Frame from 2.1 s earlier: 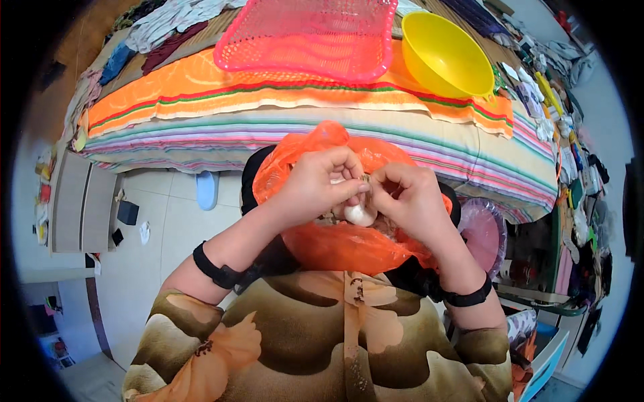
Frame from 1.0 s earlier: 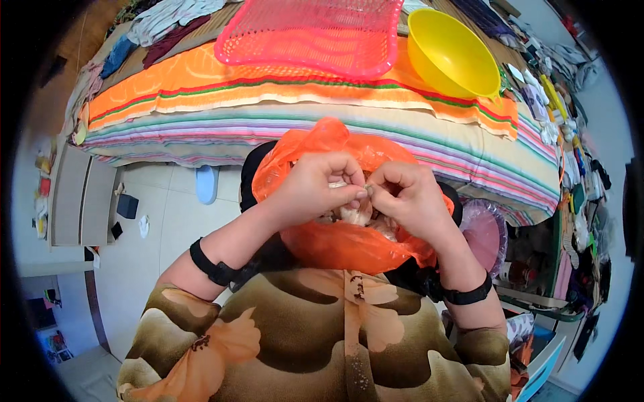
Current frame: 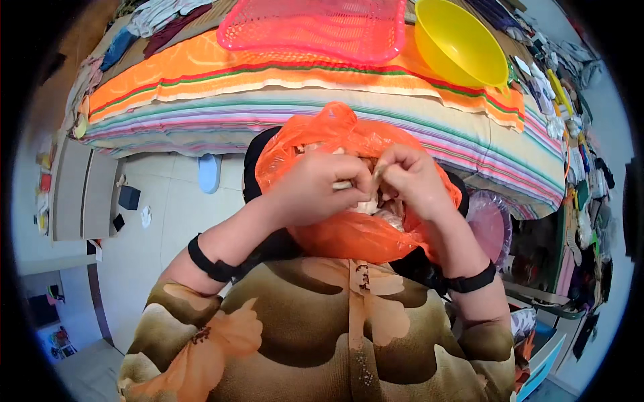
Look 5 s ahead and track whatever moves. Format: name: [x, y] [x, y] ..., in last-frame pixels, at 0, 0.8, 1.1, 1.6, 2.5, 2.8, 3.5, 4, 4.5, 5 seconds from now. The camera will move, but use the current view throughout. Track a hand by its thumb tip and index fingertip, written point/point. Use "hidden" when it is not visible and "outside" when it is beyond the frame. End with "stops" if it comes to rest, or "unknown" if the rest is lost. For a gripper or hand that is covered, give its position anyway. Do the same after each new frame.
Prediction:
white garlic bulb: [365, 203] [361, 200] [376, 187] [380, 196] [356, 210] [362, 198] [398, 194] [401, 168] [379, 179] hidden
left hand: [358, 189]/[356, 187] [364, 184]/[361, 177] [345, 168]/[344, 166] [355, 174]/[352, 170] [339, 168]/[339, 163] [335, 151]/[331, 148] [382, 154]/[376, 147] [388, 142]/[396, 115] [378, 173]/[393, 131] [355, 175]/[372, 150]
right hand: [374, 175]/[375, 178] [368, 173]/[367, 179] [401, 170]/[396, 173] [408, 173]/[402, 181] [412, 171]/[411, 181] [498, 185]/[493, 188] [386, 207]/[377, 177] [395, 169]/[404, 145] [391, 173]/[396, 167] [496, 211]/[501, 209]

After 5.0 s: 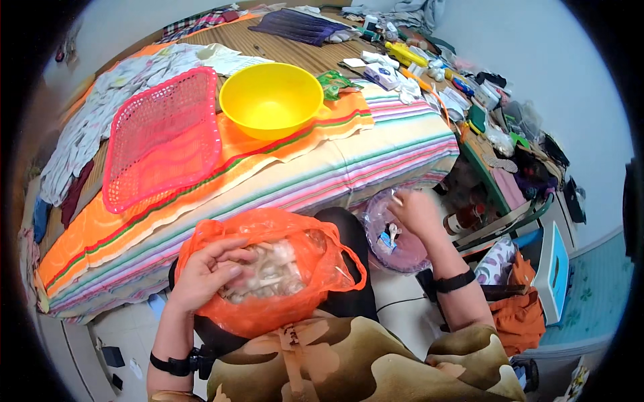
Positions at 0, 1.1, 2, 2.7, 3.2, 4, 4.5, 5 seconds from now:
white garlic bulb: hidden [242, 254] [248, 263] [245, 264] [245, 271] [255, 282] [252, 281] [245, 279]
left hand: [237, 267]/[243, 240] [253, 266]/[248, 239] [259, 274]/[254, 249] [255, 272]/[244, 252] [257, 277]/[244, 256] [259, 296]/[265, 271] [258, 295]/[260, 270] [259, 290]/[255, 267]
right hand: [388, 206]/[392, 201] [421, 208]/[409, 212] [362, 350]/[357, 342] [376, 325]/[379, 327] [378, 326]/[382, 327] [501, 319]/[496, 317] [355, 293]/[338, 277] [313, 321]/[310, 314]

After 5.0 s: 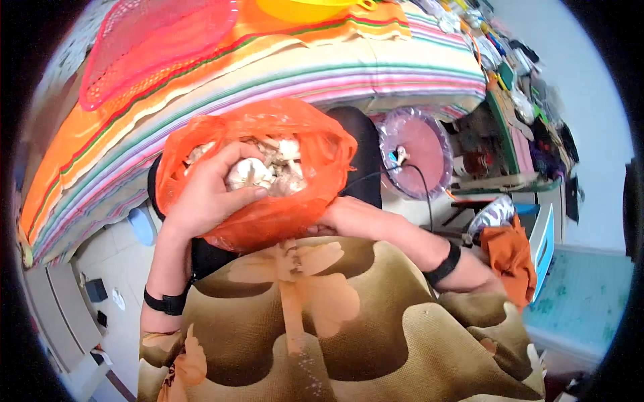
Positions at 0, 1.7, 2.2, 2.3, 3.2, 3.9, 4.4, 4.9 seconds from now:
white garlic bulb: [249, 176] [253, 180] [253, 181] [253, 182] [268, 144] [258, 142] [265, 151] [268, 150]
pink trash bin with plastic liner: [415, 154] [421, 191] [418, 178] [429, 176] stops
left hand: [265, 191]/[263, 161] [263, 200]/[263, 166] [262, 201]/[263, 167] [263, 200]/[264, 167] [287, 155]/[278, 131] [274, 154]/[269, 130] [287, 165]/[285, 142] [279, 162]/[278, 131]
right hand: [319, 237]/[316, 228] [391, 229]/[401, 226] [439, 175]/[447, 162] [434, 178]/[437, 170] [287, 142]/[290, 142] [287, 132]/[276, 124] [286, 102]/[292, 147] [308, 81]/[326, 126]

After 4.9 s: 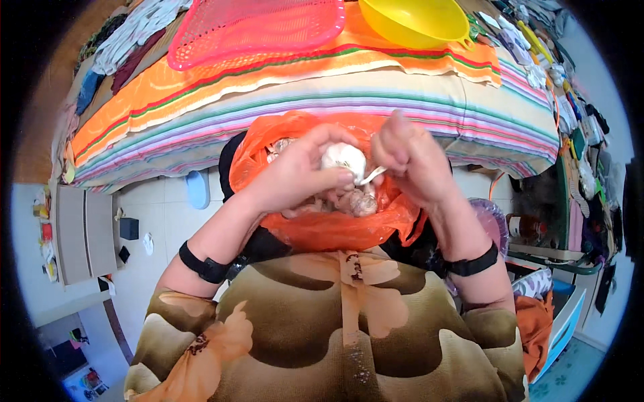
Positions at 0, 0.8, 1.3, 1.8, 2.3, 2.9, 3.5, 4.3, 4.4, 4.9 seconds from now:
white garlic bulb: [343, 163] [337, 178] [343, 166] [336, 172] [341, 173] [360, 163] [341, 169] [339, 157] [339, 153] [331, 167]
left hand: [350, 178]/[356, 147] [335, 191]/[354, 161] [344, 180]/[345, 149] [341, 186]/[335, 154] [336, 183]/[345, 149] [325, 172]/[341, 156] [346, 167]/[352, 157] [334, 147]/[346, 149] [333, 147]/[345, 147] [328, 161]/[340, 154]
right hand: [397, 109]/[403, 157] [501, 199]/[505, 209] [372, 169]/[368, 148] [350, 183]/[340, 170] [359, 172]/[340, 162] [372, 160]/[357, 145] [349, 177]/[351, 152] [344, 147]/[345, 132] [343, 147]/[343, 131] [337, 170]/[327, 135]

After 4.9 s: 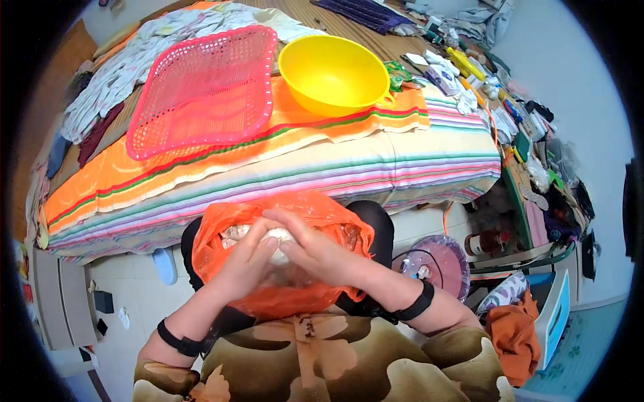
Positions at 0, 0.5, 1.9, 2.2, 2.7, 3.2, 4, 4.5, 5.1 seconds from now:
white garlic bulb: [278, 244] [271, 248] [265, 244] [289, 236] [283, 248] [277, 243] [282, 256] [272, 253] [285, 260]
left hand: [274, 239]/[284, 231] [273, 241]/[277, 234] [264, 229]/[276, 234] [293, 242]/[295, 253] [290, 248]/[293, 255] [278, 236]/[293, 247] [285, 242]/[297, 255] [276, 232]/[292, 253] [294, 245]/[295, 268]
right hand: [283, 247]/[270, 215] [277, 250]/[267, 218] [303, 228]/[288, 212] [294, 230]/[290, 221] [293, 240]/[291, 238] [297, 236]/[285, 225] [292, 257]/[271, 239] [290, 245]/[268, 227] [296, 239]/[291, 238]

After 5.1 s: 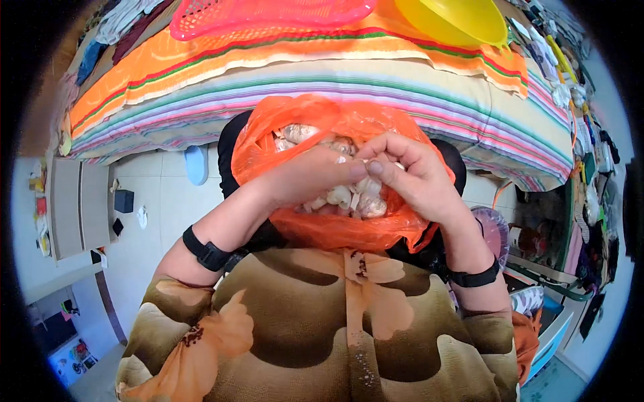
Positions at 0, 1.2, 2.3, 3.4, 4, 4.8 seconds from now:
white garlic bulb: [348, 183] [352, 178] [350, 184] [356, 165] [367, 161] [367, 161]
yellow plastic bowl: [451, 15] [451, 15] outside [455, 21] stops
left hand: [364, 168]/[354, 196] [369, 187]/[365, 191] [360, 196]/[371, 193] [362, 172]/[370, 174] [368, 160]/[371, 167] [374, 159]/[369, 167]
right hand: [371, 162]/[363, 159] [384, 115]/[374, 104] [455, 51]/[458, 22] [457, 109]/[459, 82] [384, 165]/[386, 151] [378, 171]/[382, 149]

